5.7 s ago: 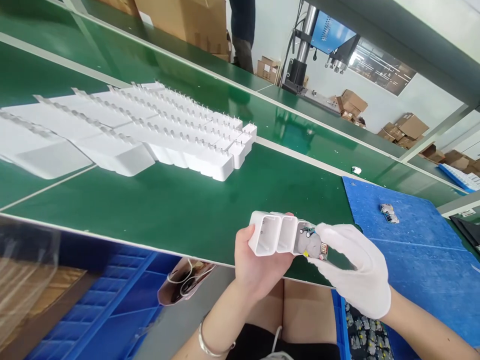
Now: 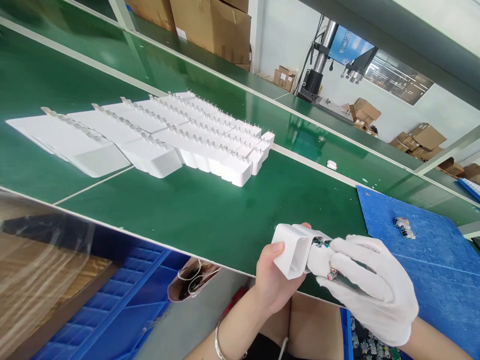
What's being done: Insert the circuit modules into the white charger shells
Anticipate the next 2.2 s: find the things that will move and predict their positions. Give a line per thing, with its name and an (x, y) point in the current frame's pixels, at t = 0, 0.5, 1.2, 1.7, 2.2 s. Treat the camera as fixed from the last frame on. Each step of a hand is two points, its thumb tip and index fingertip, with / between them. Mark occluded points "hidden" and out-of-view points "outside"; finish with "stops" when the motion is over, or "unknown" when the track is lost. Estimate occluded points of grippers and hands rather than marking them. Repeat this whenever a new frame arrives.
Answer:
white-padded circuit module: (322, 261) (322, 262) (323, 265) (319, 257) (310, 243)
left hand: (286, 240)/(311, 229) (286, 242)/(311, 230) (284, 241)/(310, 229) (286, 240)/(311, 229) (282, 226)/(301, 228)
right hand: (331, 266)/(327, 266) (335, 262)/(327, 271) (334, 272)/(329, 274) (336, 263)/(324, 253) (321, 262)/(313, 230)

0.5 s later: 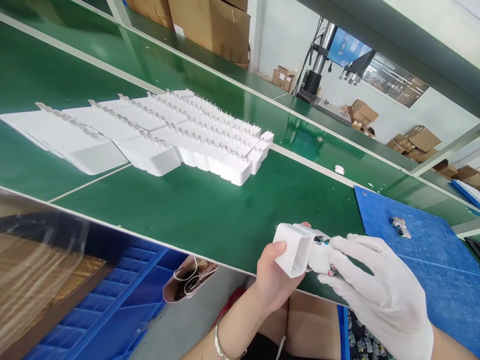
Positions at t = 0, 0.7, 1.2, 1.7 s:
bunch of white charger shells: (299, 248) (297, 249) (297, 247) (297, 238)
white-padded circuit module: (322, 259) (322, 262) (318, 255) (309, 241)
left hand: (286, 240)/(310, 229) (284, 240)/(309, 228) (286, 238)/(310, 228) (281, 224)/(301, 227)
right hand: (334, 259)/(326, 269) (333, 269)/(328, 271) (335, 260)/(323, 251) (320, 260)/(312, 229)

